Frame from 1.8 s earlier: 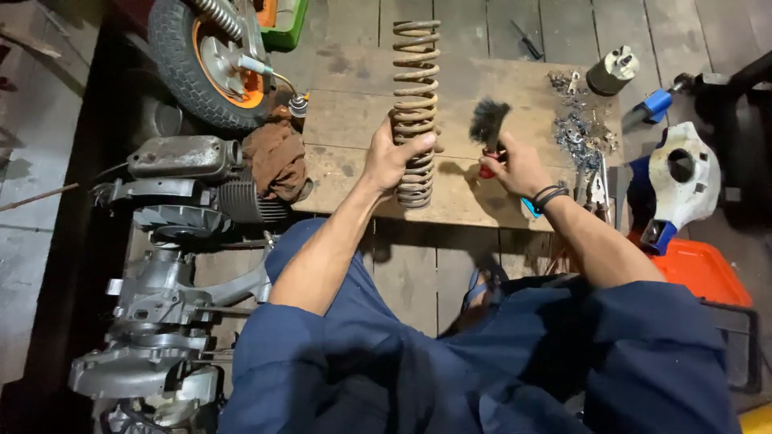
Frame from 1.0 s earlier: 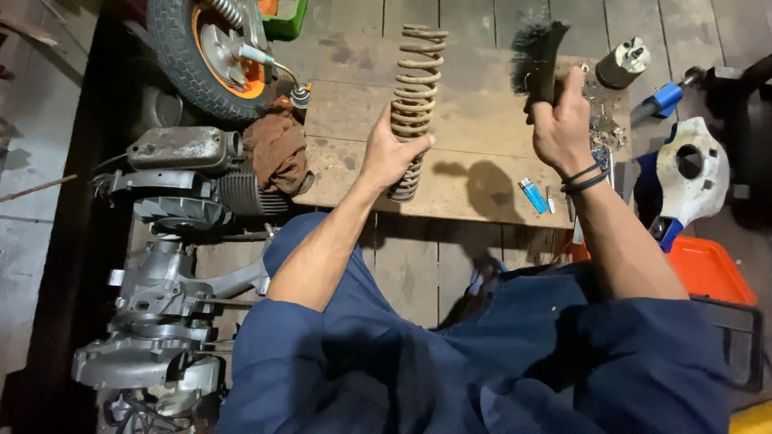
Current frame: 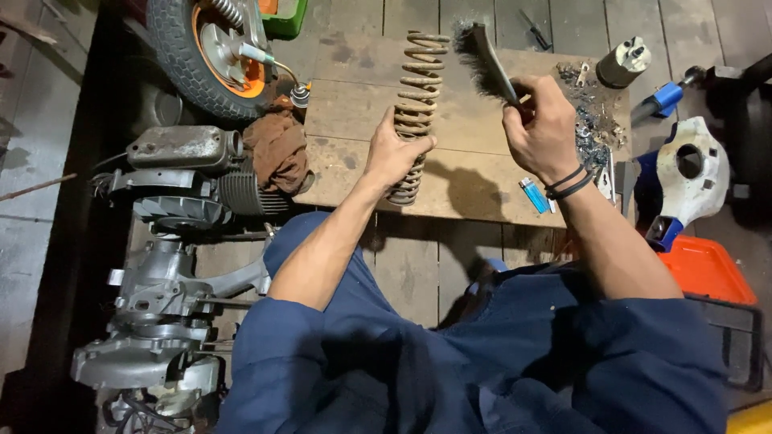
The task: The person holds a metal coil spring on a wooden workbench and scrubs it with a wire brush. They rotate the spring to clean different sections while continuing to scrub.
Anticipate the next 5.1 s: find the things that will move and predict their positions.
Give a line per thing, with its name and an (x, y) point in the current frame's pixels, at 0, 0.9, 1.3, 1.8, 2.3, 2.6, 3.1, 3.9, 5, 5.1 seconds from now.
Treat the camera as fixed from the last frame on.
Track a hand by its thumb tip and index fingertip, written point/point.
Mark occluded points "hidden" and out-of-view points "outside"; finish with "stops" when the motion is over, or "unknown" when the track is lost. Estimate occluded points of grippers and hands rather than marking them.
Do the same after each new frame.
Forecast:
wire brush with red handle: (509, 92) (447, 120) (509, 103) (446, 123) (455, 121) (499, 104) (500, 110) (471, 119) (505, 107) (481, 109)
left hand: (433, 140)/(417, 113) (435, 153)/(427, 158) (435, 141)/(415, 119) (440, 149)/(433, 154) (444, 145)/(427, 127) (439, 144)/(422, 120) (435, 148)/(417, 120) (441, 148)/(425, 118) (435, 146)/(420, 121) (441, 148)/(426, 126)
right hand: (511, 101)/(517, 88) (460, 122)/(449, 112) (515, 102)/(510, 92) (461, 121)/(445, 114) (465, 116)/(458, 111) (506, 100)/(500, 98) (505, 104)/(499, 105) (482, 112)/(477, 109) (507, 103)/(504, 98) (486, 106)/(478, 101)

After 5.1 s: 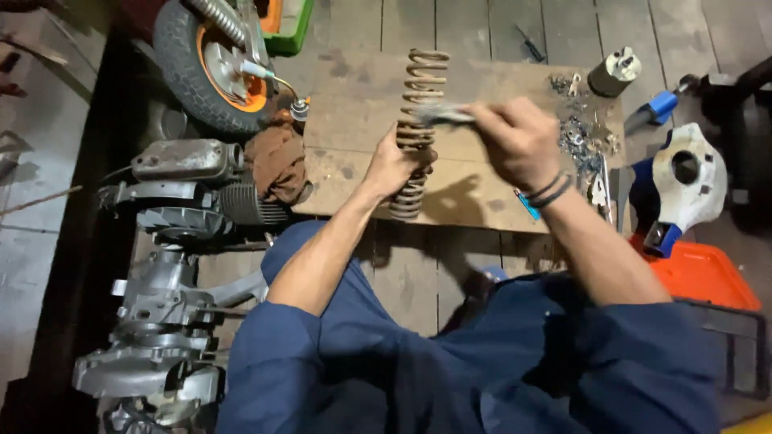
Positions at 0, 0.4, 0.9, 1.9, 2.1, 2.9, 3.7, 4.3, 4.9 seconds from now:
wire brush with red handle: (473, 118) (497, 116) (490, 116) (468, 124) (480, 128) (445, 134) (493, 110) (441, 133) (519, 110)
right hand: (478, 115)/(470, 111) (497, 113)/(494, 109) (492, 113)/(487, 113) (471, 118)/(464, 114) (485, 121)/(474, 121) (449, 131)/(445, 127) (495, 109)/(491, 104) (447, 126)/(441, 121) (516, 111)/(517, 96)

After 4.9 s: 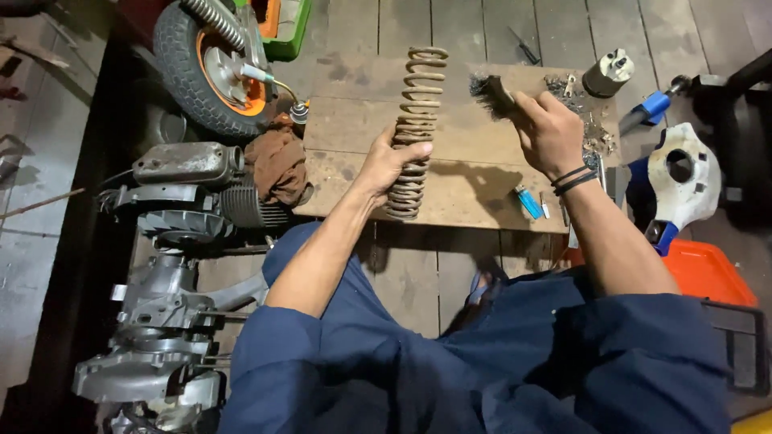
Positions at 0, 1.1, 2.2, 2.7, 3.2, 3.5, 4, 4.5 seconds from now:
wire brush with red handle: (516, 111) (494, 118) (441, 134) (460, 127) (476, 131) (439, 136) (456, 133) (483, 131)
left hand: (434, 148)/(419, 131) (425, 157)/(408, 128) (431, 164)/(414, 143) (426, 155)/(403, 127) (428, 168)/(409, 133) (431, 165)/(427, 167) (432, 161)/(410, 136) (430, 162)/(416, 134)
right hand: (513, 112)/(514, 97) (494, 114)/(492, 112) (447, 133)/(438, 131) (467, 125)/(455, 124) (478, 129)/(477, 126) (445, 133)/(438, 130) (461, 132)/(455, 128) (485, 127)/(479, 126)

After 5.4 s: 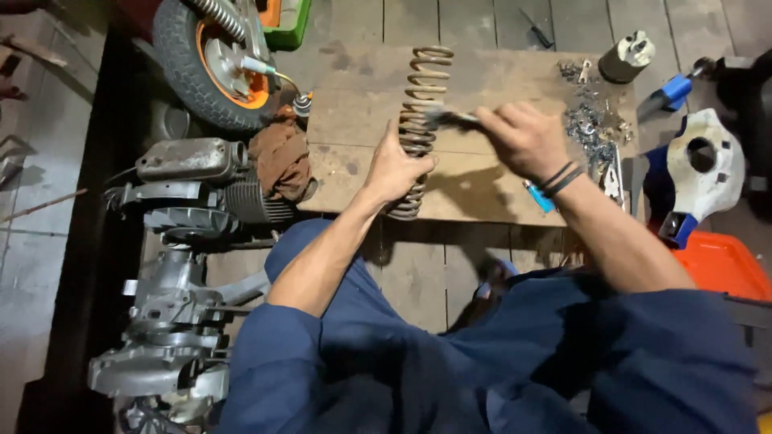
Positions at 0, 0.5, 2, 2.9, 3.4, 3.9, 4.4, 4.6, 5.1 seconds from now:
wire brush with red handle: (481, 121) (491, 118) (503, 113) (495, 116) (512, 119) (520, 102) (493, 120) (478, 123) (491, 118)
left hand: (435, 161)/(419, 131) (430, 154)/(406, 120) (436, 158)/(426, 129) (430, 154)/(419, 122) (437, 158)/(425, 124) (439, 158)/(427, 116) (434, 156)/(424, 122) stops
right hand: (487, 120)/(477, 115) (498, 115)/(491, 114) (506, 109)/(504, 106) (502, 112)/(497, 109) (520, 112)/(512, 111) (514, 100)/(521, 89) (503, 120)/(493, 118) (487, 122)/(477, 119) (489, 115)/(486, 110)

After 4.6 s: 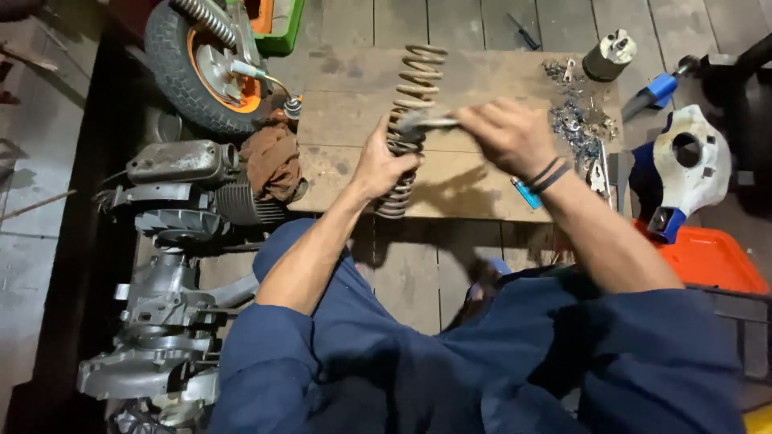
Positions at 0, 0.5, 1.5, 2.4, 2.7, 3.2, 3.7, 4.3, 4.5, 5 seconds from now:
wire brush with red handle: (461, 121) (473, 115) (507, 81) (427, 122) (487, 110) (484, 116) (499, 106) (445, 128) (503, 112) (491, 114)
left hand: (422, 157)/(410, 119) (425, 158)/(414, 122) (420, 133)/(417, 117) (431, 167)/(418, 172) (415, 145)/(401, 126) (425, 153)/(412, 132) (423, 151)/(411, 119) (431, 155)/(424, 149) (420, 153)/(404, 122) (421, 160)/(408, 132)
right hand: (469, 119)/(459, 116) (470, 112)/(467, 107) (505, 77)/(504, 69) (410, 118)/(405, 109) (480, 106)/(478, 102) (479, 110)/(475, 110) (486, 98)/(488, 94) (435, 123)/(430, 120) (498, 107)/(495, 107) (484, 108)/(482, 107)

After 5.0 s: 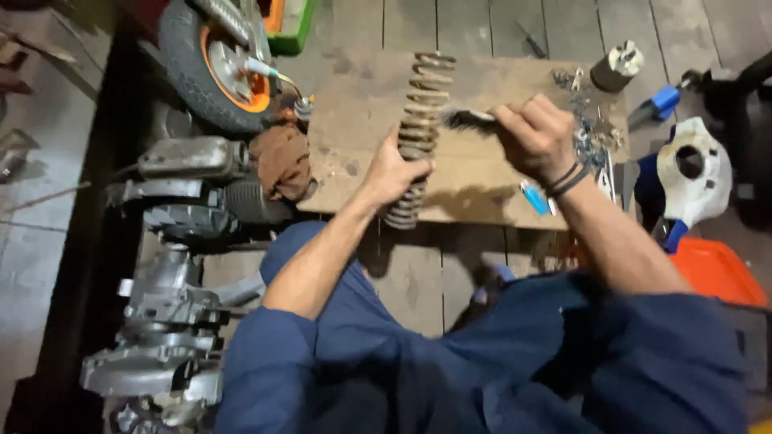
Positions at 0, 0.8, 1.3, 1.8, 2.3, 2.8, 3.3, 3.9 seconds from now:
rusty metal coil spring: (419, 137) (409, 128) (417, 132) (430, 137) (421, 137) (415, 135) (401, 127) (417, 133)
wire brush with red handle: (507, 121) (514, 126) (507, 114) (460, 128) (448, 132) (459, 129) (491, 120) (489, 127)
left hand: (434, 164)/(421, 136) (427, 157)/(405, 121) (429, 162)/(411, 127) (440, 157)/(424, 144) (428, 161)/(424, 167) (425, 161)/(409, 126) (418, 153)/(391, 112) (434, 161)/(414, 124)
right hand: (501, 115)/(498, 114) (507, 122)/(504, 116) (496, 110)/(491, 105) (453, 122)/(447, 118) (437, 130)/(432, 119) (445, 127)/(444, 116) (476, 112)/(476, 110) (482, 120)/(481, 118)

